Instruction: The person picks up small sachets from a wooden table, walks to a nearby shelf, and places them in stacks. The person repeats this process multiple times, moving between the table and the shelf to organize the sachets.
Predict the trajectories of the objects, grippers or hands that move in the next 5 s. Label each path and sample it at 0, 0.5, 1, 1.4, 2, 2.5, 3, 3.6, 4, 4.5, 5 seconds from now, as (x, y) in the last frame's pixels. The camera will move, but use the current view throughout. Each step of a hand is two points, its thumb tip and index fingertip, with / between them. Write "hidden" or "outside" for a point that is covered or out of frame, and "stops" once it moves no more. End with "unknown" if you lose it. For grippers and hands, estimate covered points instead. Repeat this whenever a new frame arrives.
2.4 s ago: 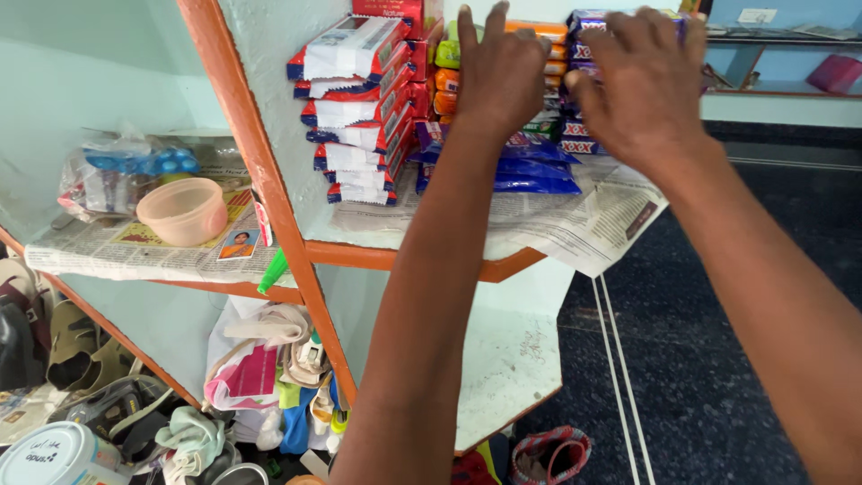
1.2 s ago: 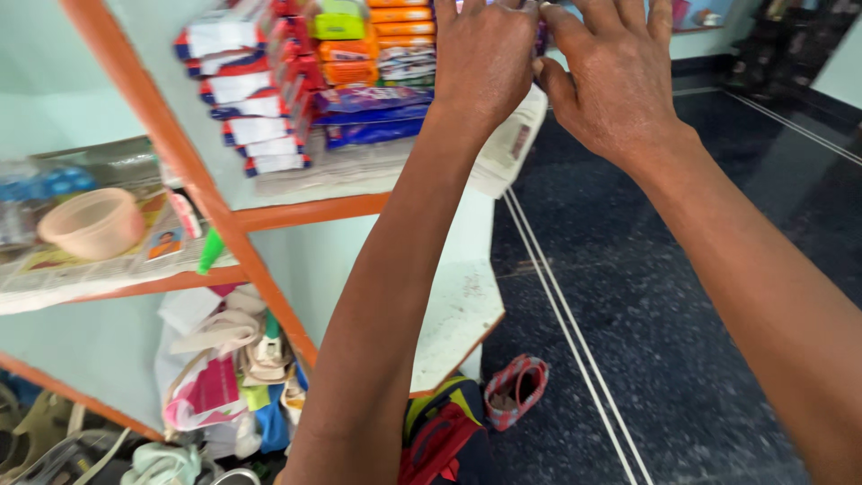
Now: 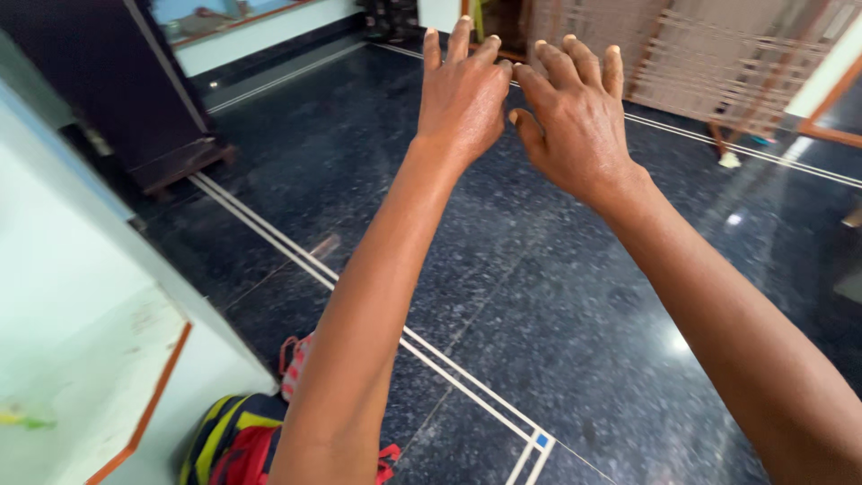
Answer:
left hand: (492, 100)/(502, 78) (673, 141)/(687, 104) (826, 187)/(848, 172) outside outside outside outside outside outside outside outside
right hand: (522, 117)/(520, 68) (693, 153)/(707, 105) (827, 216)/outside outside outside outside outside outside outside outside outside

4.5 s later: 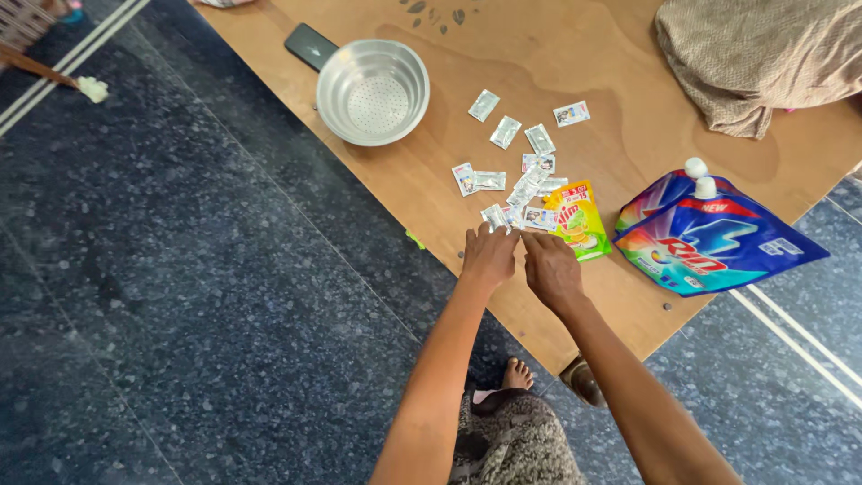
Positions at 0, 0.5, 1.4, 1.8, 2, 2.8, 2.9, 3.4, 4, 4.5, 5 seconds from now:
small white and silver sachet: (496, 217) (496, 217) (506, 210) (512, 206) (515, 202) (514, 161) (510, 157) (486, 153) (397, 181) (319, 225) (294, 242)
left hand: (505, 256)/(514, 236) (497, 227)/(502, 218) (503, 214)/(500, 200) (504, 207)/(504, 202) (503, 200)/(505, 192) (503, 161)/(503, 142) (501, 158)/(500, 138) (462, 165)/(464, 121) (367, 194)/(366, 155) (293, 244)/(286, 202) (277, 260)/(267, 223)
right hand: (528, 256)/(524, 231) (514, 229)/(513, 213) (512, 218)/(513, 212) (512, 217)/(514, 202) (516, 209)/(526, 187) (535, 167)/(539, 157) (526, 165)/(531, 157) (488, 168)/(492, 150) (404, 204)/(395, 184) (318, 253)/(309, 233) (297, 270)/(288, 248)

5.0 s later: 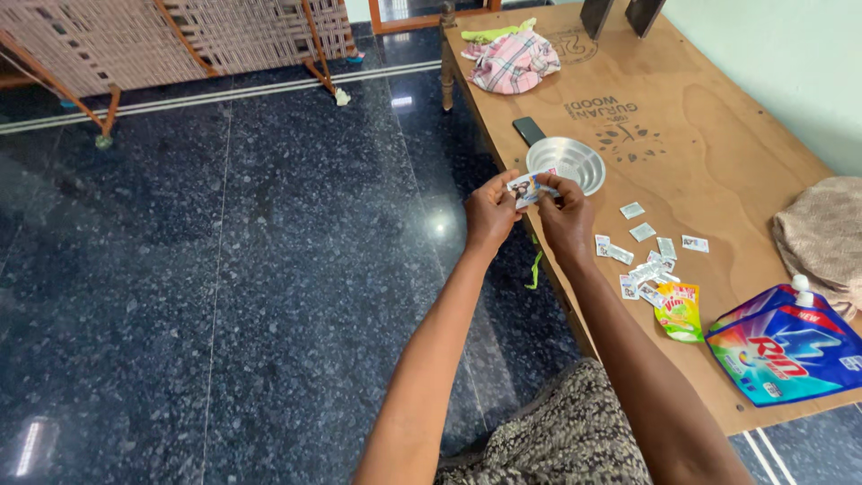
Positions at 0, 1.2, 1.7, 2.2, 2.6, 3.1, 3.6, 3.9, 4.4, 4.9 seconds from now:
small white and silver sachet: (532, 187) (411, 241) (279, 311) (121, 448) outside outside outside hidden hidden hidden
left hand: (514, 195)/(517, 174) (393, 255)/(384, 225) (284, 328)/(258, 304) (134, 456)/(92, 440) outside outside outside unknown
right hand: (542, 193)/(541, 181) (427, 254)/(421, 232) (298, 321)/(285, 305) (159, 457)/(120, 447) outside outside outside unknown

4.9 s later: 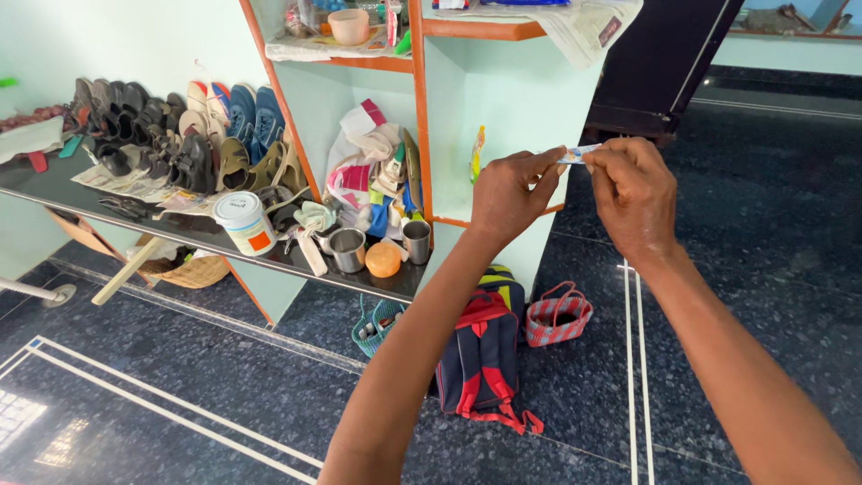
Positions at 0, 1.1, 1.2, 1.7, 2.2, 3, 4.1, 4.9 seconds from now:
small white and silver sachet: (578, 155) (604, 2) outside outside outside hidden hidden hidden
left hand: (559, 167)/(565, 148) (589, 12)/(589, 1) outside outside outside outside outside outside
right hand: (589, 162)/(590, 156) (622, 7)/(621, 6) outside outside outside outside outside outside

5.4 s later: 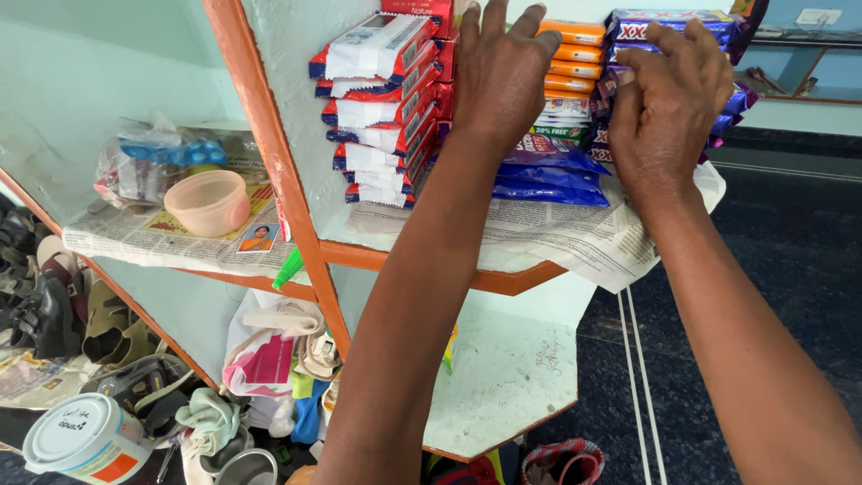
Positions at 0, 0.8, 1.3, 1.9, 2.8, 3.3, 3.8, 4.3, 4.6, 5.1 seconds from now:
left hand: (525, 60)/(553, 36) (695, 92)/(721, 55) outside outside unknown
right hand: (633, 79)/(619, 69) (694, 153)/(690, 117) (777, 232)/outside outside unknown

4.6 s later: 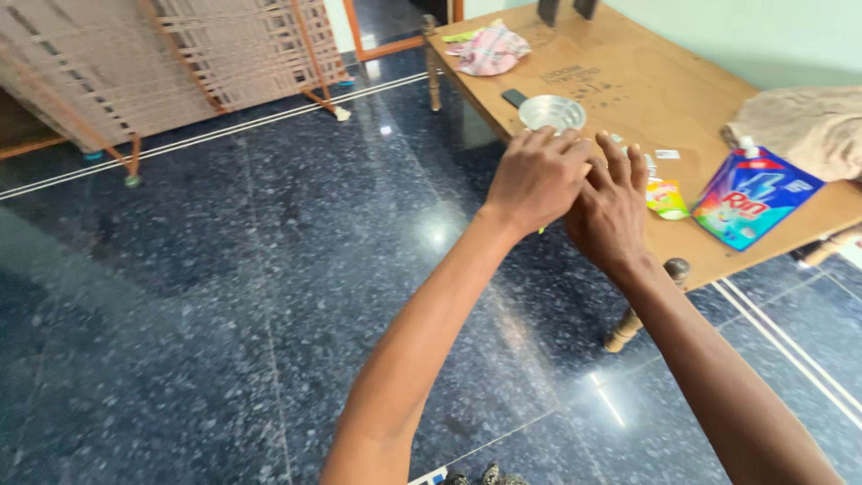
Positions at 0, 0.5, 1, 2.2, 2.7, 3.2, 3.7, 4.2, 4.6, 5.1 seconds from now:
small white and silver sachet: hidden hidden hidden (641, 239) (641, 239) (641, 239) (641, 239) (643, 240) (653, 228) (675, 193)
left hand: (587, 169)/(583, 151) (649, 160)/(648, 148) (676, 136)/(680, 128) (672, 144)/(682, 128) (655, 183)/(663, 170) (640, 213)/(648, 203) (634, 228)/(641, 216) (639, 225)/(641, 222) (651, 209)/(650, 210) (674, 176)/(670, 177)
right hand: (570, 194)/(570, 165) (672, 170)/(669, 144) (703, 141)/(705, 115) (704, 138)/(701, 116) (678, 179)/(675, 161) (656, 214)/(656, 202) (652, 230)/(652, 217) (653, 229)/(655, 227) (663, 216)/(665, 213) (685, 180)/(688, 177)

